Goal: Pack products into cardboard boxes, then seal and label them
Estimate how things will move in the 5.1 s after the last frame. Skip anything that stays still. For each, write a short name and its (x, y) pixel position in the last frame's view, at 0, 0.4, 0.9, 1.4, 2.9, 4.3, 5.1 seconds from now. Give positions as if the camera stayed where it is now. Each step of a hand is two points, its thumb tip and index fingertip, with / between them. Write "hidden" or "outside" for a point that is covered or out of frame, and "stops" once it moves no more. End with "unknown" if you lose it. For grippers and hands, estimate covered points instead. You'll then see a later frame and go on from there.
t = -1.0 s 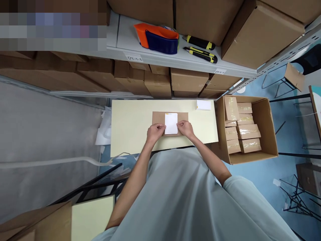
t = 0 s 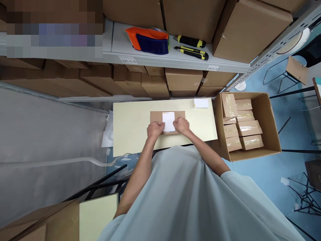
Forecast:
white shipping label: (169, 121) (168, 122) (168, 121) (168, 122) (150, 119) stops
left hand: (164, 124)/(163, 127) (163, 126)/(161, 128) (163, 132)/(160, 129) (164, 123)/(159, 128) (150, 122)/(153, 113) (118, 91)/(151, 95) (120, 100)/(148, 101)
right hand: (176, 122)/(175, 126) (175, 123)/(176, 124) (172, 126)/(176, 126) (170, 128)/(174, 127) (153, 121)/(153, 111) (130, 113)/(129, 111) (152, 101)/(155, 104)

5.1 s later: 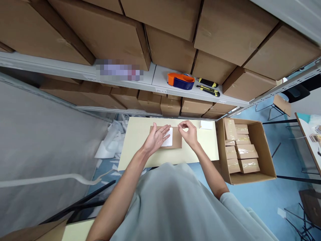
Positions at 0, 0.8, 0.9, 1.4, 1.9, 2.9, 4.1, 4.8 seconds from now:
orange and blue tape dispenser: (181, 81) (181, 81) (179, 81) (180, 83) (177, 120) (179, 149) (192, 167) (196, 157)
left hand: (155, 122)/(170, 123) (146, 119)/(161, 120) (144, 118)/(160, 118) (145, 118)/(161, 116) (173, 133)/(172, 128) (171, 147)/(171, 139) (185, 161)/(183, 163) (172, 161)/(170, 160)
right hand: (179, 125)/(179, 127) (180, 90)/(181, 88) (176, 85)/(180, 81) (182, 88)/(183, 83) (175, 128)/(179, 126) (176, 157)/(178, 152) (190, 175)/(194, 173) (196, 165)/(198, 160)

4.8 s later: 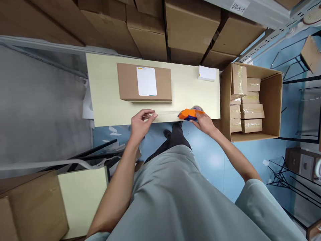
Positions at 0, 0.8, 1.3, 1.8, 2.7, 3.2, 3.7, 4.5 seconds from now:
small brown cardboard box: (145, 83) (145, 83) (145, 83) (147, 79) (151, 70) (153, 70) (151, 71) (157, 81)
white shipping label: (146, 81) (146, 81) (146, 81) (146, 81) (146, 79) (147, 81) (148, 82) (149, 90)
orange and blue tape dispenser: (191, 114) (187, 103) (186, 103) (185, 105) (177, 110) (179, 111) (196, 108) (180, 100)
left hand: (155, 114)/(153, 113) (154, 103)/(154, 103) (152, 102)/(150, 101) unknown
right hand: (189, 121)/(193, 117) (185, 108)/(190, 106) (183, 108)/(188, 106) (182, 110)/(187, 108) (180, 115)/(179, 115) (184, 114)/(181, 116) (199, 113)/(198, 113) (185, 103)/(182, 102)

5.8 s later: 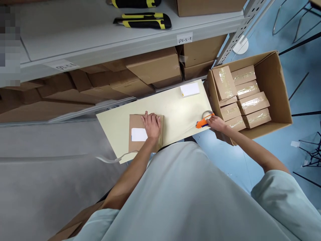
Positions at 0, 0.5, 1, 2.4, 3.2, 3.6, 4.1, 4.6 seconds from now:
small brown cardboard box: (145, 133) (151, 134) (144, 136) (142, 129) (143, 126) (148, 126) stops
white shipping label: (141, 135) (148, 135) (141, 138) (139, 130) (139, 129) (136, 131) stops
orange and blue tape dispenser: (205, 120) (180, 116) (175, 123) (192, 113) (155, 100) (98, 78) (21, 10) (32, 9)
left hand: (159, 118)/(159, 116) (173, 132)/(172, 131) (161, 122)/(150, 115) (164, 130)/(162, 125) (163, 129)/(162, 121) (108, 108)/(96, 91) (59, 62)/(46, 34) (114, 125)/(116, 118)
right hand: (207, 124)/(205, 122) (184, 118)/(181, 114) (178, 127)/(177, 123) (193, 118)/(195, 114) (153, 107)/(159, 103) (102, 91)/(114, 77) (37, 29)/(37, 18) (112, 73)/(103, 56)

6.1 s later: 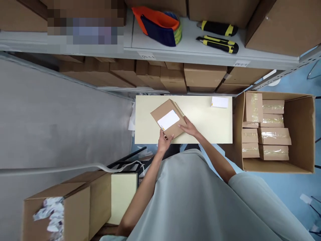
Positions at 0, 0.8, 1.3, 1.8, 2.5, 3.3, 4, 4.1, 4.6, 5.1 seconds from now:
small brown cardboard box: (169, 119) (178, 119) (178, 119) (176, 119) (184, 121) (217, 157) (274, 165) (291, 161) (301, 123) (305, 108)
white shipping label: (169, 120) hidden hidden hidden (186, 121) hidden hidden hidden hidden hidden
left hand: (174, 134)/(166, 127) (168, 117)/(156, 110) (168, 115)/(163, 113) (167, 118)/(166, 118) (176, 131)/(172, 124) (199, 148)/(198, 136) (251, 152)/(249, 140) (265, 148)/(262, 136) (283, 109)/(282, 103) (270, 102)/(268, 102)
right hand: (179, 125)/(183, 114) (188, 119)/(197, 110) (192, 115)/(199, 113) (192, 117)/(191, 117) (196, 129)/(200, 120) (227, 166)/(231, 156) (272, 175)/(272, 168) (284, 172)/(284, 166) unknown

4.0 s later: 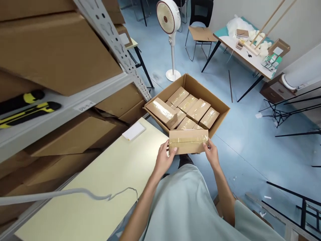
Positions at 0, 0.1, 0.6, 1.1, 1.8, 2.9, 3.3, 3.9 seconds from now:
small brown cardboard box: (188, 141) (195, 125) (186, 94) (171, 87) (155, 107) hidden hidden hidden
left hand: (174, 147)/(170, 138) (181, 133)/(177, 126) (173, 95)/(171, 92) (157, 101)/(158, 101) (109, 198)/(115, 192) outside outside outside
right hand: (204, 143)/(204, 136) (208, 132)/(208, 126) unknown

